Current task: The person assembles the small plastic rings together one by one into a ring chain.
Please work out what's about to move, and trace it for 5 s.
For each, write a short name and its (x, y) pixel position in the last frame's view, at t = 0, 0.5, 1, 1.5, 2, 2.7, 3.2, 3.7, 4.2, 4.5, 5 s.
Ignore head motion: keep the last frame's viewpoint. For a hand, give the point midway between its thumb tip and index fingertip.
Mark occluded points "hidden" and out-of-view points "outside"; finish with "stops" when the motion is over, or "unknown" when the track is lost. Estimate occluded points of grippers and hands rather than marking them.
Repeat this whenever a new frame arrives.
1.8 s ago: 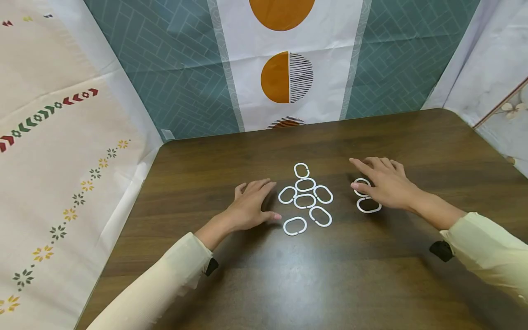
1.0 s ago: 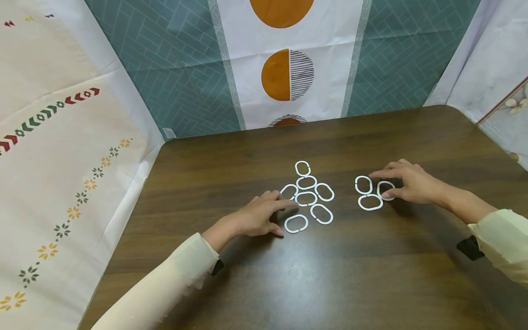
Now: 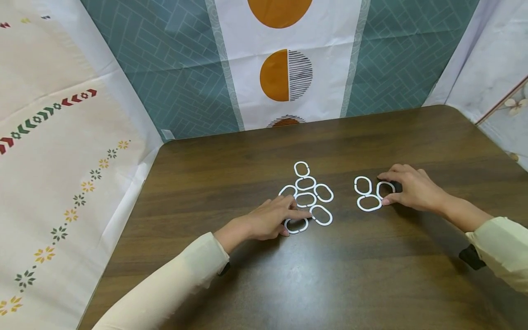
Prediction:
white oval plastic ring: (296, 225) (296, 224) (295, 223) (291, 221) (287, 220) (293, 211) (302, 206) (307, 202) (310, 198) stops
white oval plastic ring: (385, 191) (385, 191) (386, 190) (386, 190) (387, 190) (356, 185) (332, 190) (317, 197) (314, 193) (313, 190) (310, 188)
left hand: (297, 225) (297, 227) (297, 228) (293, 226) (290, 223) (296, 211) (305, 207) (308, 203) (304, 199) (303, 196) (300, 195)
right hand: (378, 192) (379, 193) (379, 193) (379, 192) (380, 192) (352, 185) (327, 191) (314, 197) (312, 193) (312, 190) (309, 187)

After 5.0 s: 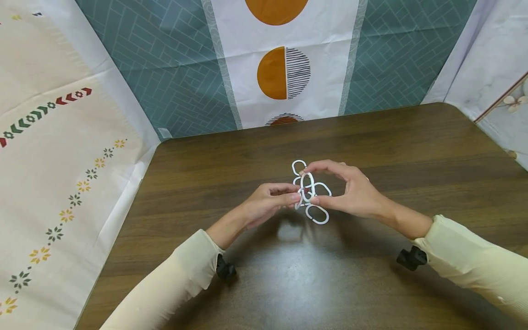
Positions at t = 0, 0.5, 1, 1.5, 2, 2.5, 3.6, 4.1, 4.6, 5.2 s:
white oval plastic ring: (307, 187) (305, 191) (305, 192) (310, 193) (311, 189) (308, 184) (291, 185) stops
white oval plastic ring: (361, 184) (361, 184) (361, 184) (361, 184) (361, 184) (361, 184) (361, 184) (361, 184) (357, 185) (346, 187)
left hand: (298, 194) (301, 198) (301, 197) (304, 199) (302, 198) (299, 190) (279, 184) stops
right hand: (306, 187) (303, 191) (302, 190) (310, 191) (315, 186) (313, 183) (333, 183) (360, 200) (362, 204) (359, 206)

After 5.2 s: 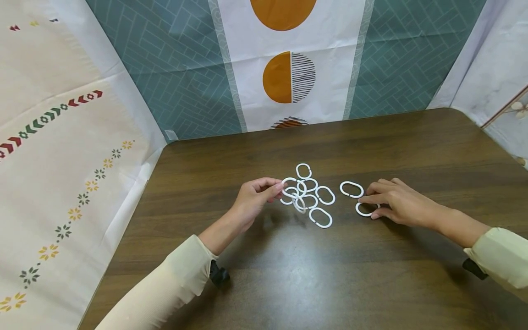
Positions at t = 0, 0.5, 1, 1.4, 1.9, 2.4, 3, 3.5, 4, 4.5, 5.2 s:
white oval plastic ring: (299, 203) (301, 203) (300, 202) (302, 204) (305, 204) (309, 206) (305, 206) (306, 205) (305, 200) (303, 198) (284, 200)
white oval plastic ring: (293, 187) (295, 187) (296, 188) (298, 188) (302, 188) (305, 189) (303, 189) (306, 189) (305, 186) (302, 186) (286, 188)
white oval plastic ring: (368, 208) (365, 190) (349, 175) (338, 172) (323, 172) (311, 176) (309, 177) (306, 179) (303, 176) (297, 175) (290, 175)
left hand: (281, 186) (282, 186) (283, 186) (285, 187) (289, 187) (291, 187) (291, 188) (293, 188) (291, 188) (296, 184) (279, 176)
right hand: (363, 210) (364, 188) (354, 172) (343, 169) (328, 168) (317, 171) (318, 170) (313, 175) (307, 172) (301, 171) (330, 175)

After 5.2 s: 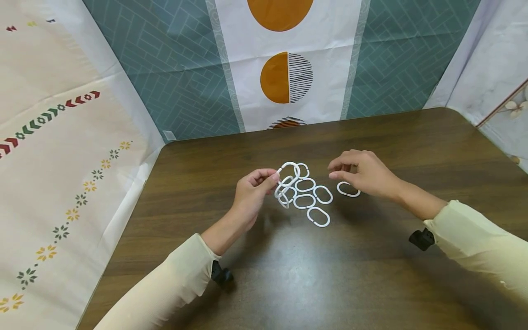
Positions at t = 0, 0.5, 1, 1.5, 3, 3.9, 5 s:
white oval plastic ring: (282, 199) (284, 200) (283, 199) (282, 200) (284, 202) (291, 210) (287, 215)
white oval plastic ring: (284, 187) (284, 188) (283, 188) (281, 188) (285, 191) (289, 198) (284, 201)
white oval plastic ring: (288, 174) (289, 175) (287, 175) (286, 176) (291, 178) (292, 184) (287, 187)
white oval plastic ring: (348, 189) (348, 189) (349, 189) (354, 188) (311, 161) (295, 173) (291, 176)
right hand: (327, 175) (346, 183) (345, 191) (348, 190) (306, 163) (292, 177) (288, 178)

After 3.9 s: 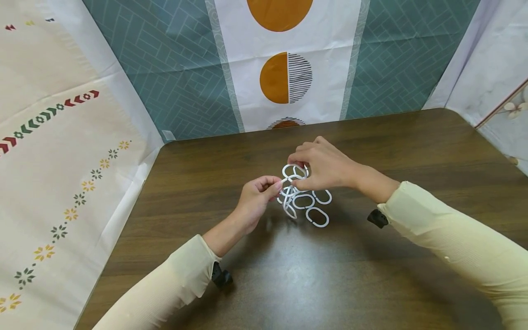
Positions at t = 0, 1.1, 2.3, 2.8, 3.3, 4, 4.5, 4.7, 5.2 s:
white oval plastic ring: (290, 210) (286, 215) (285, 206) (276, 202) (272, 203) stops
white oval plastic ring: (288, 198) (283, 202) (284, 195) (282, 195) (274, 197) stops
white oval plastic ring: (291, 184) (285, 187) (281, 180) (276, 185) (273, 187) stops
white oval plastic ring: (294, 173) (290, 176) (283, 168) (272, 167) (270, 170) (267, 171) (268, 172) stops
white oval plastic ring: (322, 195) (322, 195) (322, 195) (322, 195) (322, 195) (322, 195) (323, 195) (324, 194) (320, 180)
left hand: (280, 185) (275, 186) (278, 179) (265, 173) (260, 173) (257, 174) (258, 174) stops
right hand: (291, 177) (286, 179) (278, 169) (295, 169) (317, 181) (317, 196) (318, 197) (319, 196) (315, 181)

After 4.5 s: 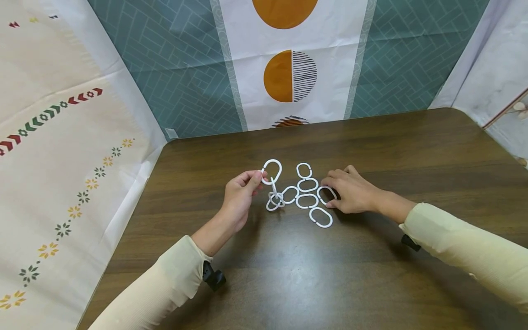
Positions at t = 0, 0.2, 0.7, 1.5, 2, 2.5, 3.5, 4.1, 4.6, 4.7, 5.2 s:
white oval plastic ring: (276, 199) (277, 199) (278, 199) (280, 200) (280, 202) (282, 202) (286, 204) (281, 209) stops
white oval plastic ring: (274, 188) (275, 189) (277, 189) (277, 191) (278, 192) (281, 194) (286, 197) (282, 201) stops
white oval plastic ring: (271, 171) (272, 172) (274, 173) (276, 175) (277, 177) (282, 179) (283, 186) (280, 191) stops
white oval plastic ring: (328, 195) (328, 195) (325, 180) (317, 165) (291, 166) (283, 172) (284, 170) (279, 173) stops
left hand: (262, 174) (263, 175) (265, 174) (265, 176) (267, 177) (272, 178) (269, 177) (273, 181) (267, 177) stops
right hand: (322, 197) (323, 196) (319, 181) (310, 166) (286, 167) (279, 172) (279, 171) (277, 177) (297, 167) (301, 166) (310, 163)

